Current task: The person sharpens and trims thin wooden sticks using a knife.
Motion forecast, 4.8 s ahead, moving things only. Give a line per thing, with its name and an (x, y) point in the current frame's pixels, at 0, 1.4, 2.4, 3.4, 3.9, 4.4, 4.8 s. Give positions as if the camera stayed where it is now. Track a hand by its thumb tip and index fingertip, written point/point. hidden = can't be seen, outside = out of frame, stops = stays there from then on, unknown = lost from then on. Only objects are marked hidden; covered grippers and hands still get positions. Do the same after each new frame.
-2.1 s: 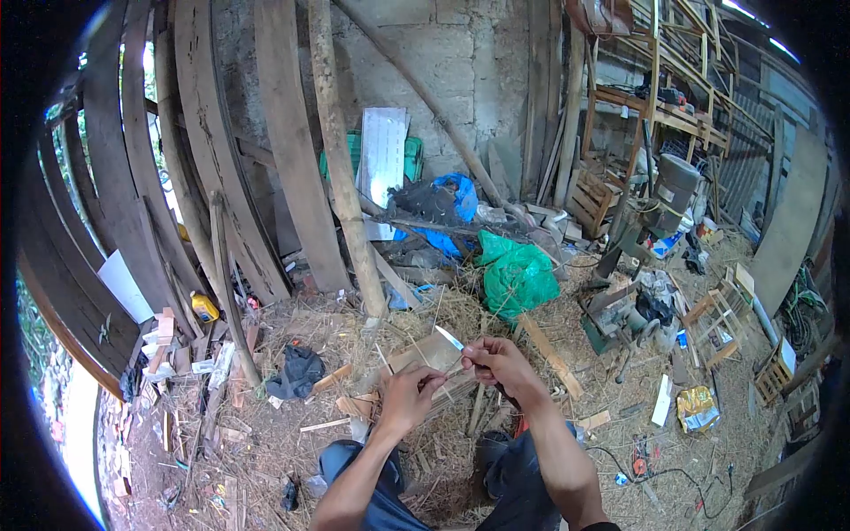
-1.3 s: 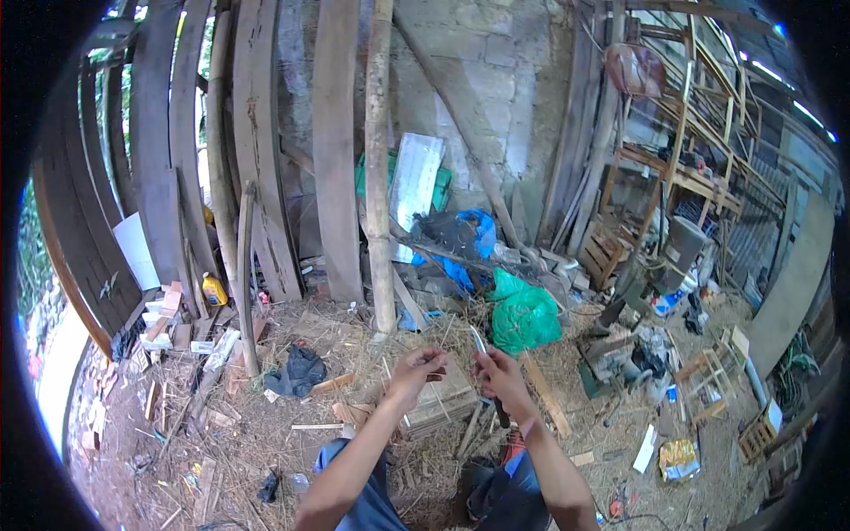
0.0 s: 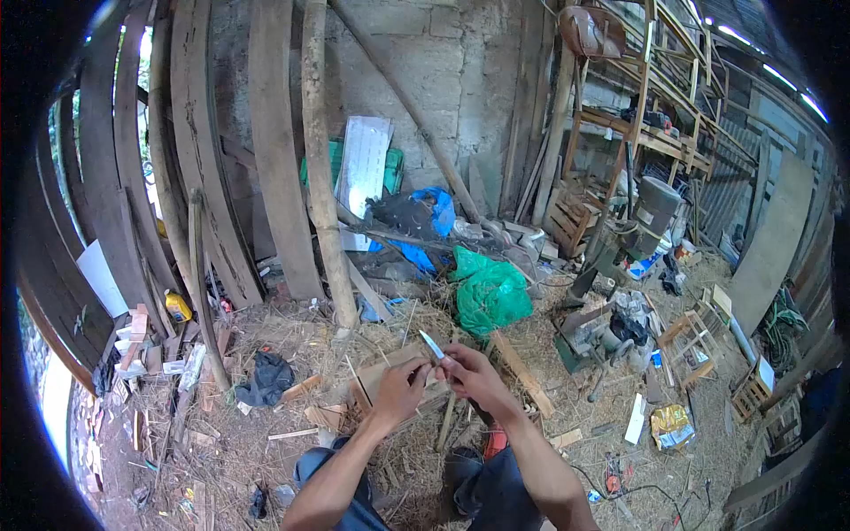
knife with dark handle: (446, 362) (438, 357) (449, 346) (429, 358) (474, 347) (428, 363) (457, 357)
thin wooden stick: (433, 368) (427, 379) (430, 374) (418, 378) (410, 372) (413, 377) (400, 368)
left hand: (427, 368)/(428, 364) (418, 377)/(422, 382) (417, 377)/(420, 378) (406, 376)/(409, 375) (391, 374)/(394, 373) (400, 372)/(402, 370) (390, 369)/(392, 366)
right hand: (446, 360)/(439, 360) (437, 350)/(439, 361) (449, 340)/(447, 352) (431, 355)/(429, 365) (453, 334)/(456, 335) (428, 353)/(419, 350) (451, 337)/(441, 334)

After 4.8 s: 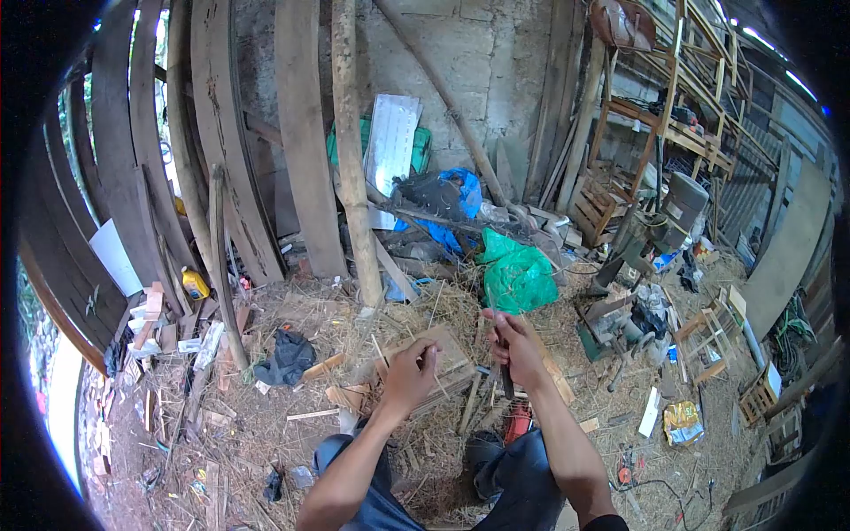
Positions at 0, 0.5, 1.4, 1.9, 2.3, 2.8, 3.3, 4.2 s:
knife with dark handle: (501, 340) (473, 348) (475, 402) (546, 354) (506, 373) (473, 401) (458, 385) (491, 374)
thin wooden stick: (445, 349) (451, 353) (453, 434) (427, 437) (447, 413) (458, 420) (448, 390) (480, 380)
left hand: (435, 351)/(436, 347) (444, 357)/(445, 354) (430, 445)/(433, 434) (399, 448)/(403, 440) (429, 429)/(429, 419) (443, 431)/(444, 426) (443, 396)/(450, 400) (477, 386)/(478, 392)
right hand: (497, 320)/(485, 316) (478, 328)/(471, 335) (476, 391)/(468, 403) (545, 326)/(536, 335) (505, 351)/(494, 354) (472, 391)/(467, 401) (461, 376)/(456, 383) (491, 370)/(486, 376)

